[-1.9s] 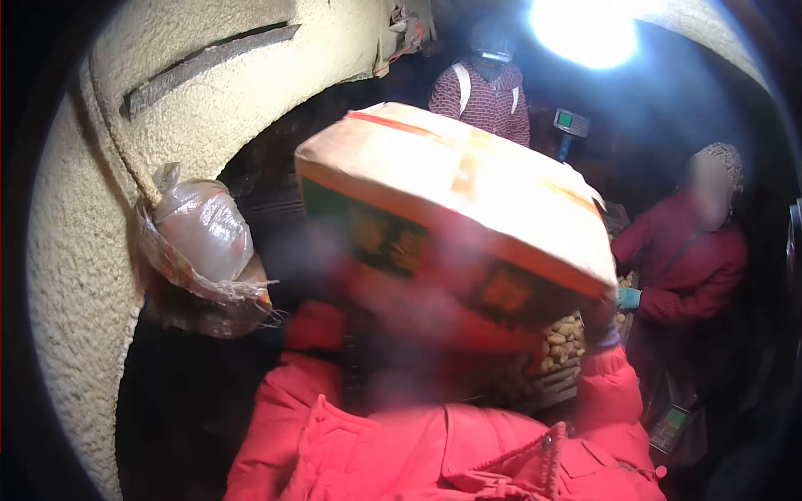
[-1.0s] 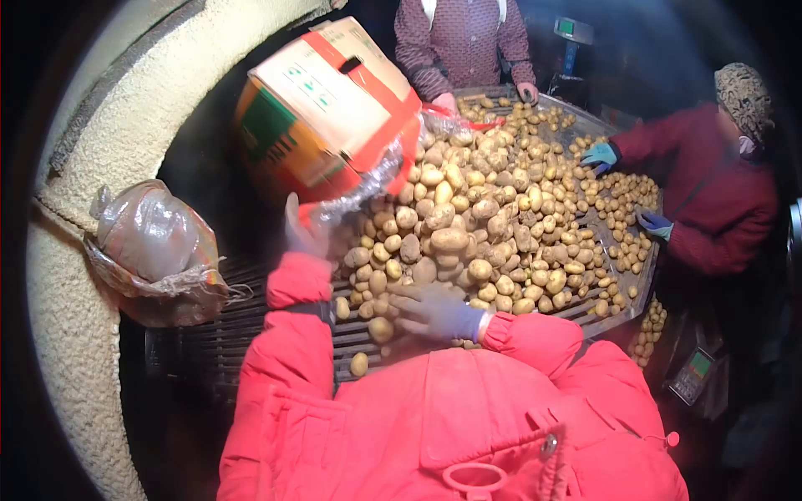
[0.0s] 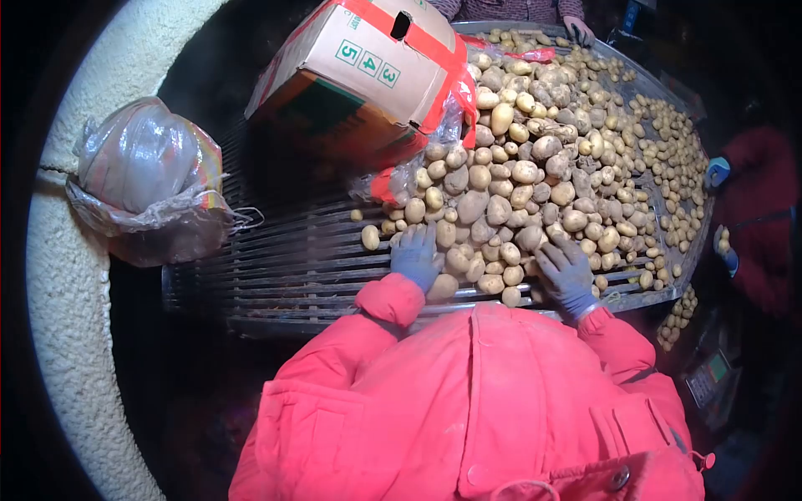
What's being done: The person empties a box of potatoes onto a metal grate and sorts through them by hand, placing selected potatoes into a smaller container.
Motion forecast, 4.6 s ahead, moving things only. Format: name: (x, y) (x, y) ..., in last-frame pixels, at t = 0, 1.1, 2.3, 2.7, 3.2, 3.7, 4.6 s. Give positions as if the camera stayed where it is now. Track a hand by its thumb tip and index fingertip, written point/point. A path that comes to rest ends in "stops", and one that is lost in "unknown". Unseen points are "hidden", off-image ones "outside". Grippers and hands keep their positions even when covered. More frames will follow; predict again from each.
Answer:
handful of yellow-brown potatoes: hidden hidden hidden hidden hidden (326, 216) (350, 192)
left hand: (439, 256)/(433, 224) (396, 288)/(379, 264) (418, 263)/(417, 248) (408, 232)/(395, 226) (413, 259)/(405, 253) (319, 201)/(334, 198) (367, 198)/(361, 186)
right hand: (542, 264)/(542, 252) (496, 282)/(501, 260) (597, 257)/(605, 254) (597, 256)/(604, 252) (596, 256)/(604, 253) (578, 279)/(589, 262) (571, 275)/(579, 258)

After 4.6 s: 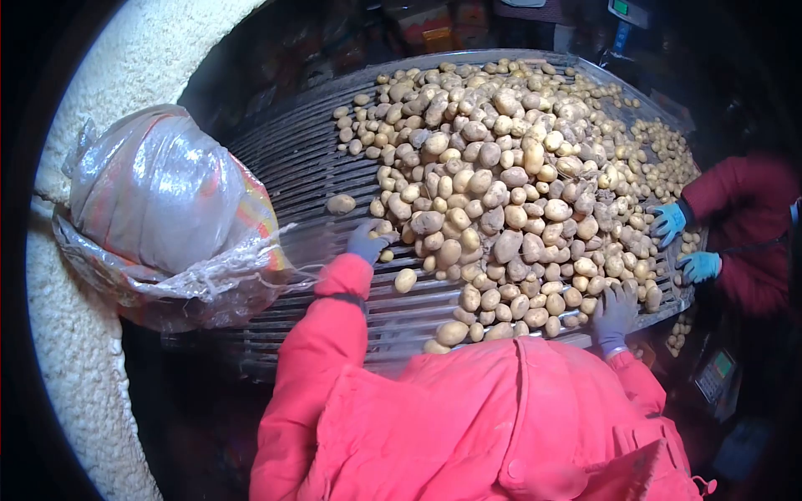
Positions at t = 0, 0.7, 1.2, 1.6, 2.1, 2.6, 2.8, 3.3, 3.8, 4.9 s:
handful of yellow-brown potatoes: (378, 232) (594, 308) (668, 405) hidden hidden hidden hidden hidden hidden hidden
handful of pale potatoes: hidden hidden hidden hidden hidden hidden hidden (600, 303) (639, 354) hidden
left hand: (398, 238)/(389, 225) (597, 329)/(605, 291) (614, 323)/(620, 304) (599, 312)/(601, 298) (534, 298)/(533, 284) (479, 309)/(478, 297) (463, 314)/(460, 302) (434, 332)/(432, 321) (445, 334)/(441, 323) (463, 294)/(470, 291)
right hand: (599, 302)/(605, 286) (601, 290)/(586, 281) (683, 410)/(679, 399) (617, 470)/(609, 464) (669, 320)/(675, 312) (666, 276)/(669, 265) (630, 300)/(629, 283) (602, 296)/(590, 282) (653, 341)/(639, 335) (642, 286)/(647, 283)

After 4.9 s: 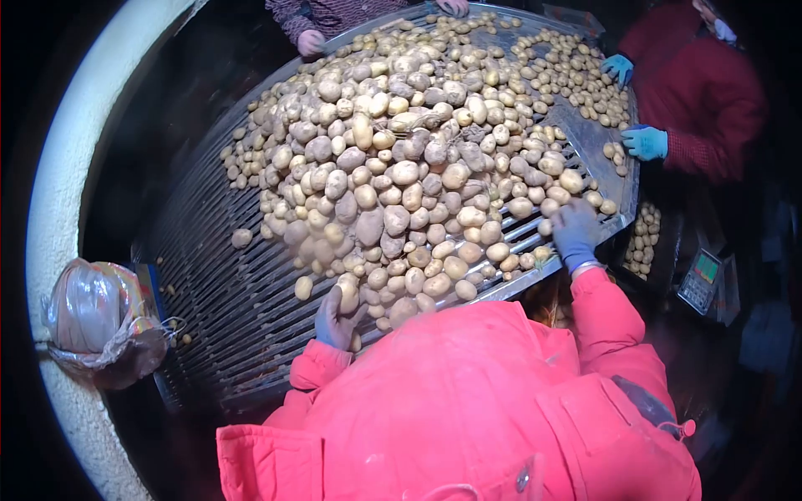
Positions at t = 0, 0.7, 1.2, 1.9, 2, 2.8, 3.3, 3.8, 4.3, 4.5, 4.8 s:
smooth yellow potato: (347, 294) (354, 284) (470, 251) (468, 277) (462, 276) (498, 267) (626, 322) hidden hidden hidden hidden
handful of dusty potatoes: hidden hidden hidden (447, 250) (447, 249) (484, 235) (633, 300) (586, 347) hidden hidden hidden
oblong pinkish potato: hidden hidden hidden (415, 241) (414, 241) (438, 231) (520, 243) (542, 262) (591, 290) hidden hidden
left hand: (331, 291)/(346, 283) (332, 281)/(354, 267) (408, 257)/(382, 218) (434, 266)/(410, 224) (433, 261)/(412, 225) (437, 237)/(442, 216) (501, 232)/(524, 238) (528, 252)/(537, 251) (564, 282)/(565, 265) (512, 248)/(517, 241) (445, 259)/(448, 240)
right hand: (552, 216)/(558, 210) (449, 251)/(450, 237) (488, 223)/(461, 230) (454, 256)/(462, 237) (446, 258)/(458, 239) (530, 222)/(493, 221) (659, 310)/(634, 293) (571, 353)/(573, 347) (603, 293)/(596, 280) (579, 296)/(582, 290) (561, 295)/(566, 287)

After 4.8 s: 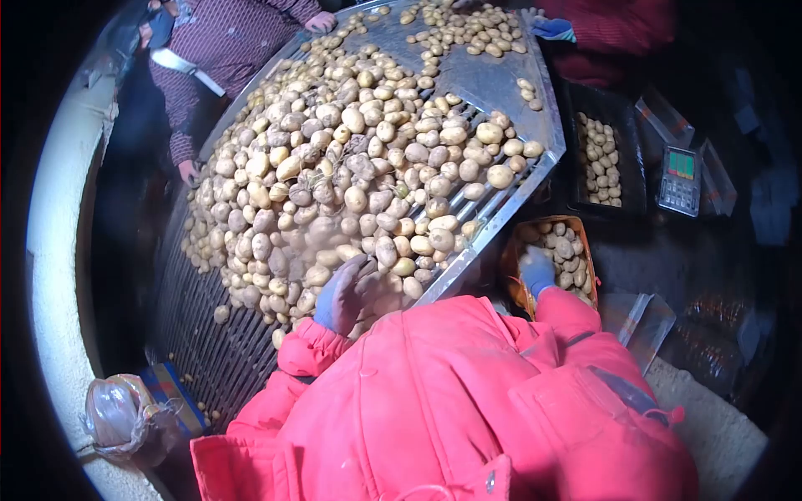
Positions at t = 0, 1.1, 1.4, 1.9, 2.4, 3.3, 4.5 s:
large tan potato: hidden (355, 339) (355, 339) (355, 339) (355, 339) hidden (331, 311)
left hand: (362, 277)/(363, 257) (315, 319)/(312, 304) (295, 345)/(294, 334) (337, 370)/(311, 357) (336, 342)/(320, 324) (371, 320)/(362, 306) (298, 298)/(329, 283)
right hand: (526, 257)/(529, 246) (427, 237)/(422, 226) (394, 263)/(383, 254) (395, 273)/(386, 258) (407, 260)/(402, 245) (406, 205)/(400, 188) (380, 238)/(390, 235)

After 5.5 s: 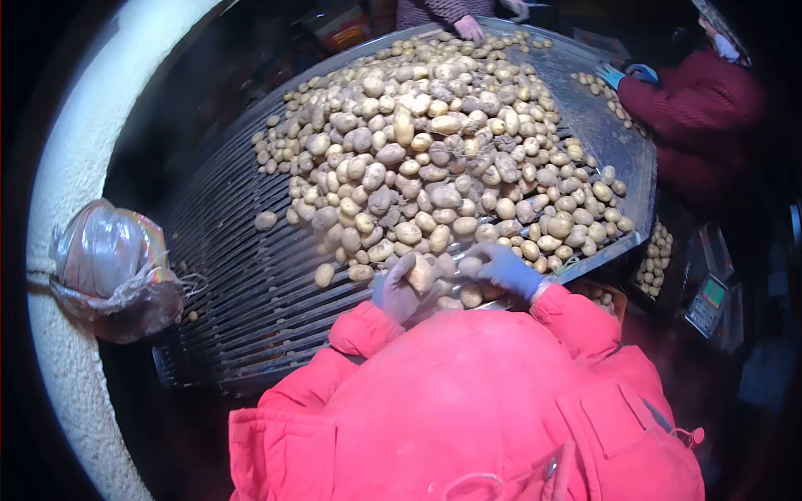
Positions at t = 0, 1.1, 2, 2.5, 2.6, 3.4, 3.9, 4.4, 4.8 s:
large tan potato: (420, 273) (550, 292) hidden hidden hidden hidden hidden hidden hidden
small brown potato: (471, 267) (626, 424) hidden hidden hidden hidden hidden hidden hidden
left hand: (420, 265)/(429, 255) (537, 269)/(540, 267) (449, 248)/(457, 250) (435, 253)/(432, 267) (422, 257)/(419, 270) (379, 279)/(389, 279) (378, 281)/(389, 278) (369, 286)/(377, 281) (373, 280)/(379, 278)
right hand: (471, 269)/(469, 257) (632, 417)/(633, 412) (587, 346)/(594, 338) (552, 233)/(555, 217) (558, 225)/(559, 209) (563, 182)/(569, 178) (461, 154)/(463, 131) (468, 149)/(466, 128) (451, 159)/(457, 145)

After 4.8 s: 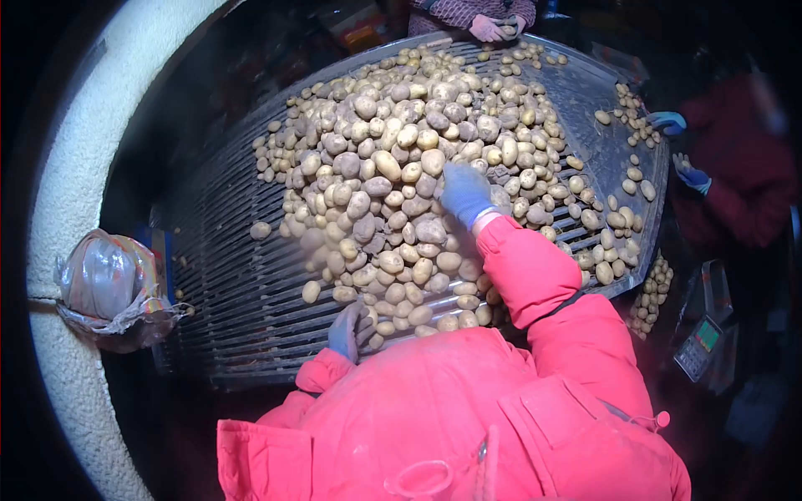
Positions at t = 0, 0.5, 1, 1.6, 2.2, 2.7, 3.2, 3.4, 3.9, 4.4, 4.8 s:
potato cluster with long sprouts: hidden (445, 221) (518, 238) (499, 196) (538, 210) (540, 272) (529, 300) (543, 295) (517, 305) (575, 283) hidden
small pale sprouted potatoes: hidden hidden hidden hidden hidden hidden (457, 299) (449, 300) (438, 288) (440, 279) hidden
left hand: (353, 306)/(360, 303) (354, 306)/(361, 302) (354, 306)/(361, 302) (355, 305)/(361, 302) (348, 301)/(357, 296) (453, 251)/(493, 269) (474, 290)/(470, 260) (458, 276)/(464, 268) (458, 280)/(468, 259) (446, 257)/(457, 258) (415, 237)/(430, 238)
right hand: (439, 191)/(447, 175) (444, 226)/(450, 209) (520, 234)/(514, 216) (485, 193)/(504, 183) (536, 198)/(528, 185) (540, 249)/(527, 263) (522, 275)/(515, 295) (549, 269)/(537, 291) (498, 304)/(492, 287) (587, 261)/(572, 266) (477, 311)/(479, 304)

